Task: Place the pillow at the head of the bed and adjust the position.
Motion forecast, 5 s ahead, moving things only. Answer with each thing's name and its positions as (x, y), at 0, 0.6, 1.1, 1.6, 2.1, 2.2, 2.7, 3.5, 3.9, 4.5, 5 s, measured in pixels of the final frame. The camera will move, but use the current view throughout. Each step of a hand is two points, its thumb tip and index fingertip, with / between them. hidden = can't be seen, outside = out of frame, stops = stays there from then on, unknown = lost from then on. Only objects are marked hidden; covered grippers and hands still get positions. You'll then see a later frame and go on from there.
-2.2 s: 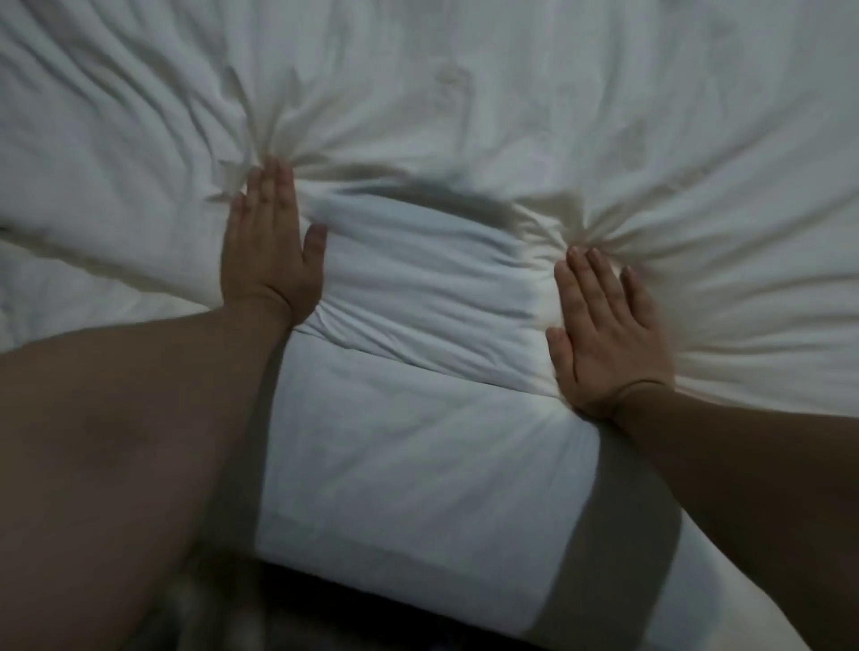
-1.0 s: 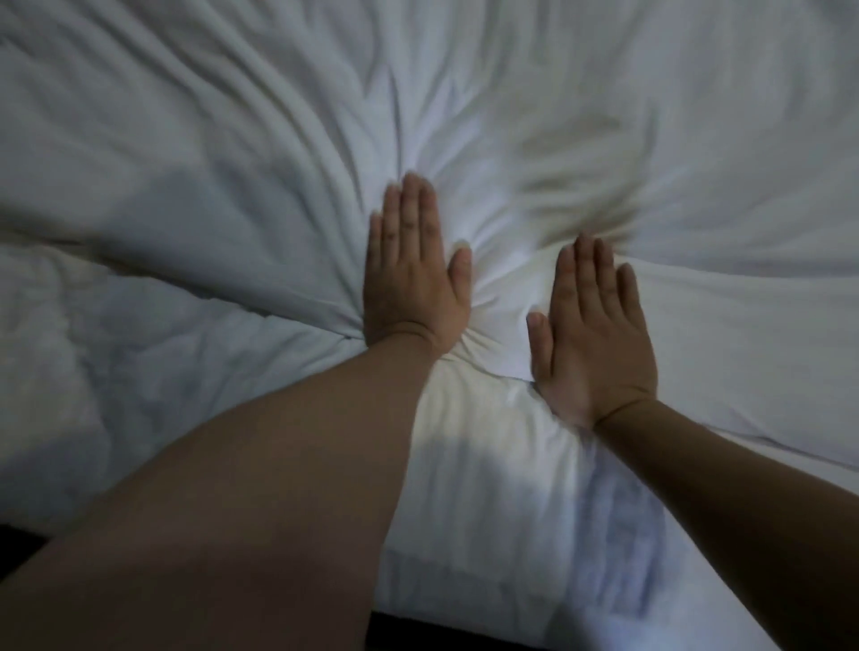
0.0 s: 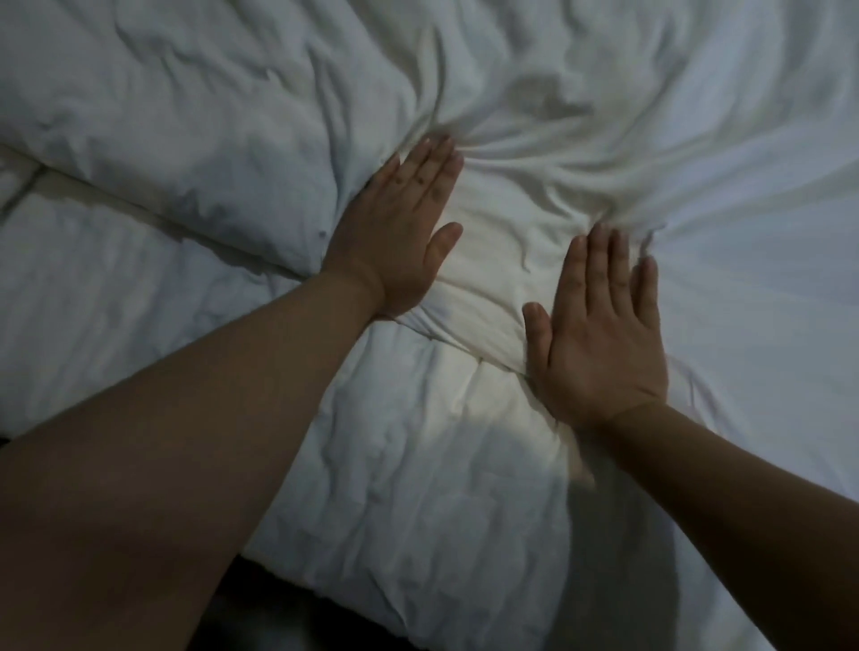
white duvet: (483, 242) (336, 191) (250, 144) (243, 127) (245, 130) (244, 125) (246, 116) (179, 74) outside (70, 1) (86, 1)
left hand: (454, 222)/(451, 153) (277, 149)/(272, 87) (204, 125)/(186, 68) (217, 132)/(194, 75) (224, 138)/(204, 83) (220, 133)/(202, 82) (226, 145)/(204, 84) (152, 126)/(144, 59) outside outside outside
right hand: (537, 300)/(588, 237) (332, 212)/(374, 154) (233, 159)/(278, 100) (252, 172)/(286, 109) (257, 178)/(292, 118) (258, 177)/(292, 116) (266, 177)/(295, 112) (185, 137)/(247, 104) (29, 77)/(108, 58) outside (129, 133)/(189, 111)

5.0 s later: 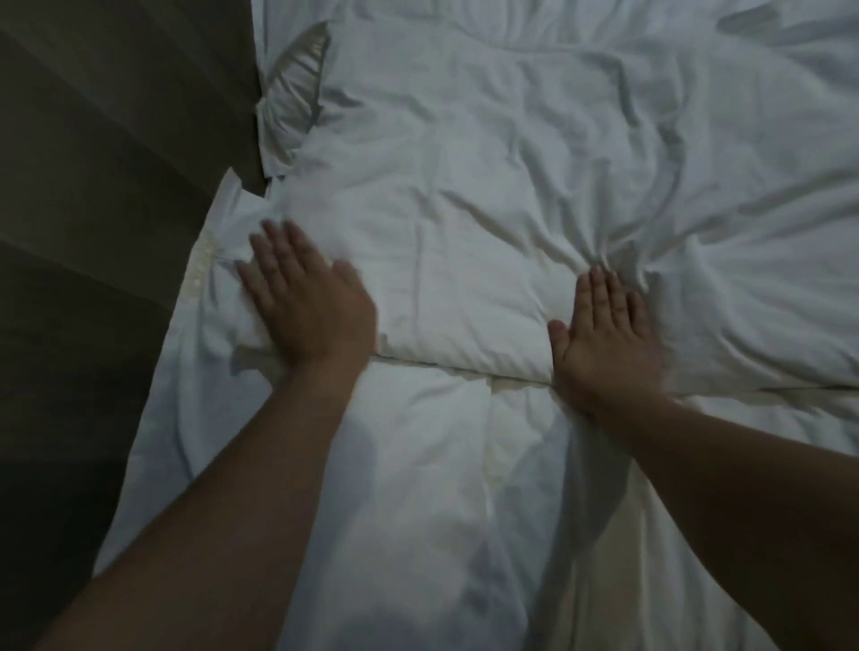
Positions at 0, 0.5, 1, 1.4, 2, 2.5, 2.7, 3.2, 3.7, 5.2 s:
white duvet: (577, 228) (595, 231) (691, 244) (797, 220) outside outside outside outside outside outside
left hand: (335, 267)/(282, 228) (544, 305)/(530, 260) (553, 306)/(533, 261) outside outside/(852, 252) outside outside outside outside outside
right hand: (558, 323)/(593, 285) (572, 323)/(592, 275) outside outside outside outside outside outside outside outside

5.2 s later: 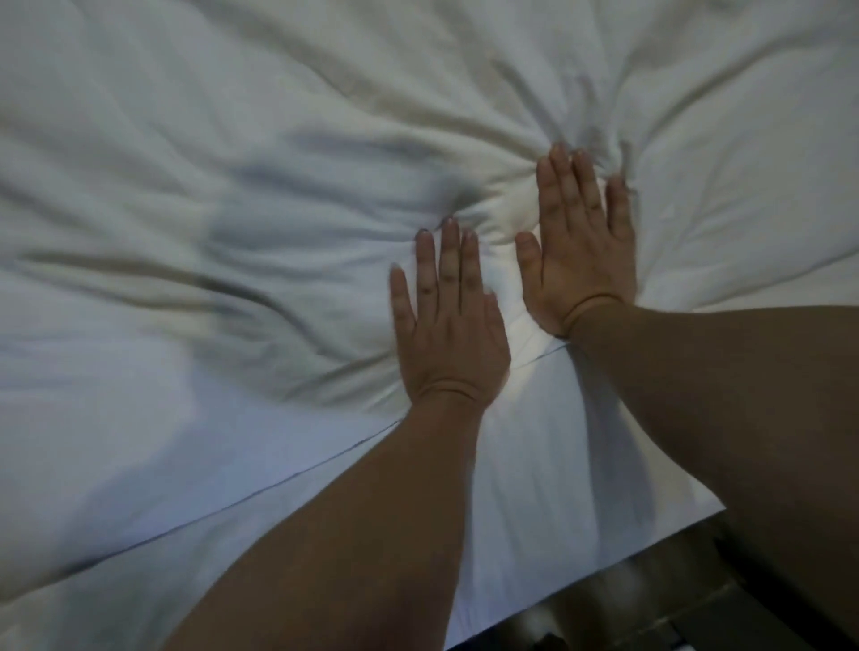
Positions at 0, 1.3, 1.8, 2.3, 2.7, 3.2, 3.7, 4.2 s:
white duvet: (376, 242) (515, 227) (554, 208) (616, 131) (762, 80) (755, 57) (730, 57) (775, 65)
left hand: (483, 291)/(459, 231) (478, 301)/(446, 239) (476, 301)/(443, 239) (665, 196)/(609, 153) (780, 157)/(747, 97) (858, 142)/(834, 79) (844, 147)/(822, 86) (840, 148)/(810, 90)
right hand: (527, 230)/(557, 158) (696, 189)/(739, 114) (686, 192)/(728, 117) (702, 186)/(722, 116) (838, 142)/(857, 67) (768, 157)/(752, 140) (728, 188)/(698, 196) (771, 162)/(733, 142)

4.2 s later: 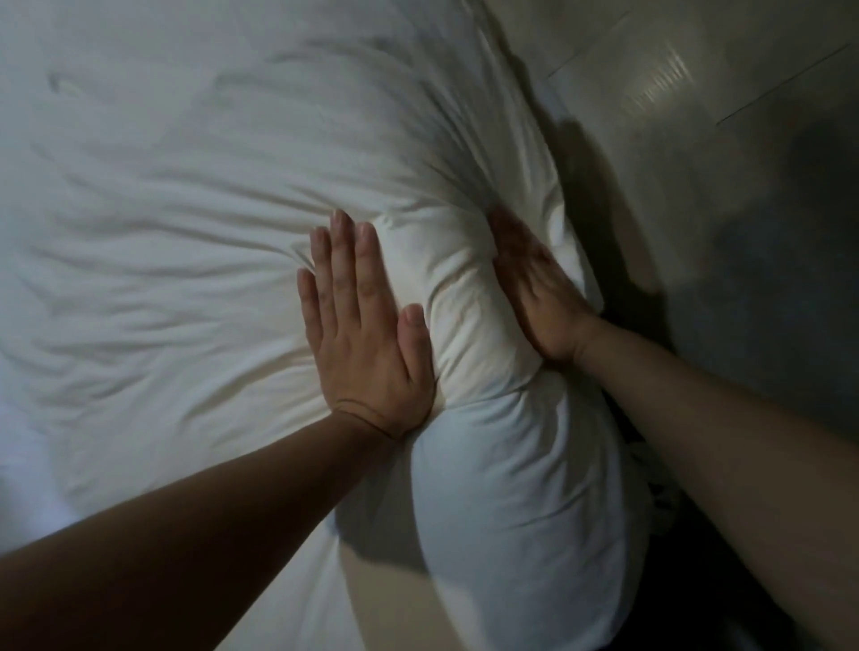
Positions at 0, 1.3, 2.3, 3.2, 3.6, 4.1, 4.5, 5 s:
white duvet: (255, 242) (180, 307) (61, 460) (2, 502) outside outside outside outside
left hand: (402, 300)/(351, 234) (405, 302)/(350, 231) (95, 467)/(73, 434) (56, 489)/(42, 462) (46, 501)/(28, 486) (31, 501)/(13, 488) (16, 514)/(3, 499) (7, 511)/outside
right hand: (494, 258)/(496, 216) (415, 266)/(446, 183) (123, 459)/(123, 405) (61, 503)/(57, 455) (54, 517)/(48, 470) (27, 534)/(25, 491) (16, 544)/(13, 503) (11, 537)/(3, 502)

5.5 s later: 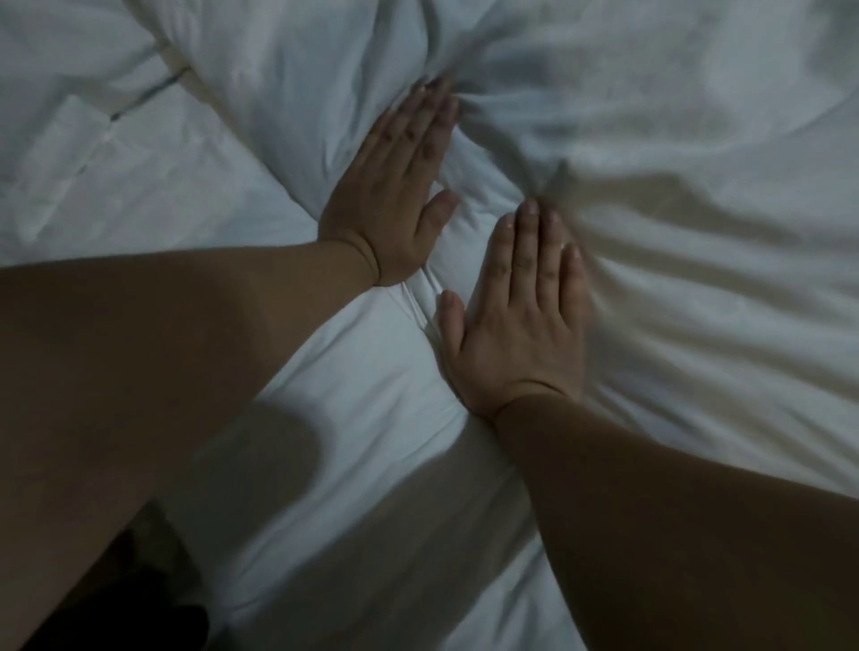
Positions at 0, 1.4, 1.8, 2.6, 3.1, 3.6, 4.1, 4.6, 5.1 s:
white duvet: (497, 201) (419, 103) (328, 23) outside outside stops
left hand: (454, 183)/(444, 97) (390, 137)/(427, 60) (287, 44)/outside outside unknown
right hand: (452, 282)/(521, 210) (371, 205)/(431, 150) (294, 118)/(369, 75) outside unknown

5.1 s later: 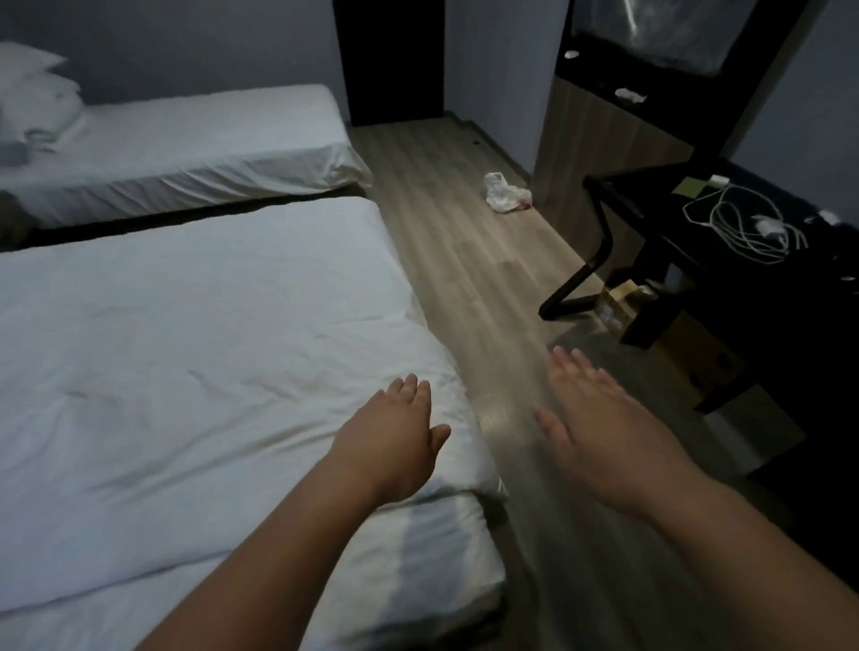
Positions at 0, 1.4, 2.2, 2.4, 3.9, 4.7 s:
left hand: (446, 415)/(426, 366) (526, 220)/(486, 222) (431, 171)/(402, 176) (421, 156)/(394, 161) (324, 152)/(312, 164) (353, 192)/(351, 199)
right hand: (535, 398)/(550, 343) (532, 173)/(498, 159) (434, 143)/(407, 136) (421, 133)/(396, 127) (306, 134)/(290, 139) (333, 185)/(330, 193)

